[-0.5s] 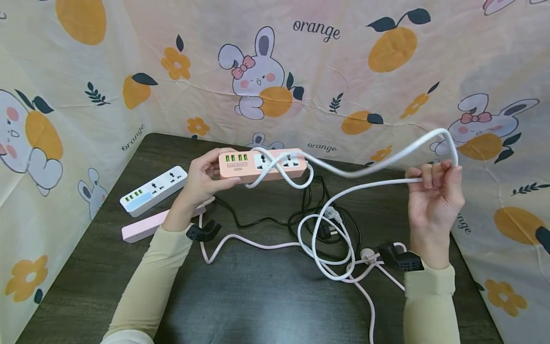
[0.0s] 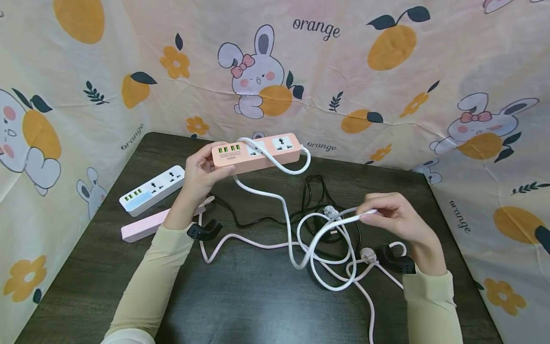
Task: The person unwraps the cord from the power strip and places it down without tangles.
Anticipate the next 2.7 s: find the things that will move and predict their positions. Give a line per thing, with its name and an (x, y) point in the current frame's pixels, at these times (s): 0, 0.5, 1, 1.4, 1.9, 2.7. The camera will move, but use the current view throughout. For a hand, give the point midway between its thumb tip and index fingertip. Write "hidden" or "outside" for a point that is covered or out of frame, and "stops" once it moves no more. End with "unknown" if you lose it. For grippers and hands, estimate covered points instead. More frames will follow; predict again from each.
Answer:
peach power strip with white cord: (256, 154) (238, 156) (224, 171) (202, 160) (190, 165) (189, 178)
left hand: (229, 156) (209, 156) (199, 168) (182, 162) (172, 166) (173, 184)
right hand: (362, 214) (399, 184) (467, 195) (486, 208) (474, 217) (426, 229)

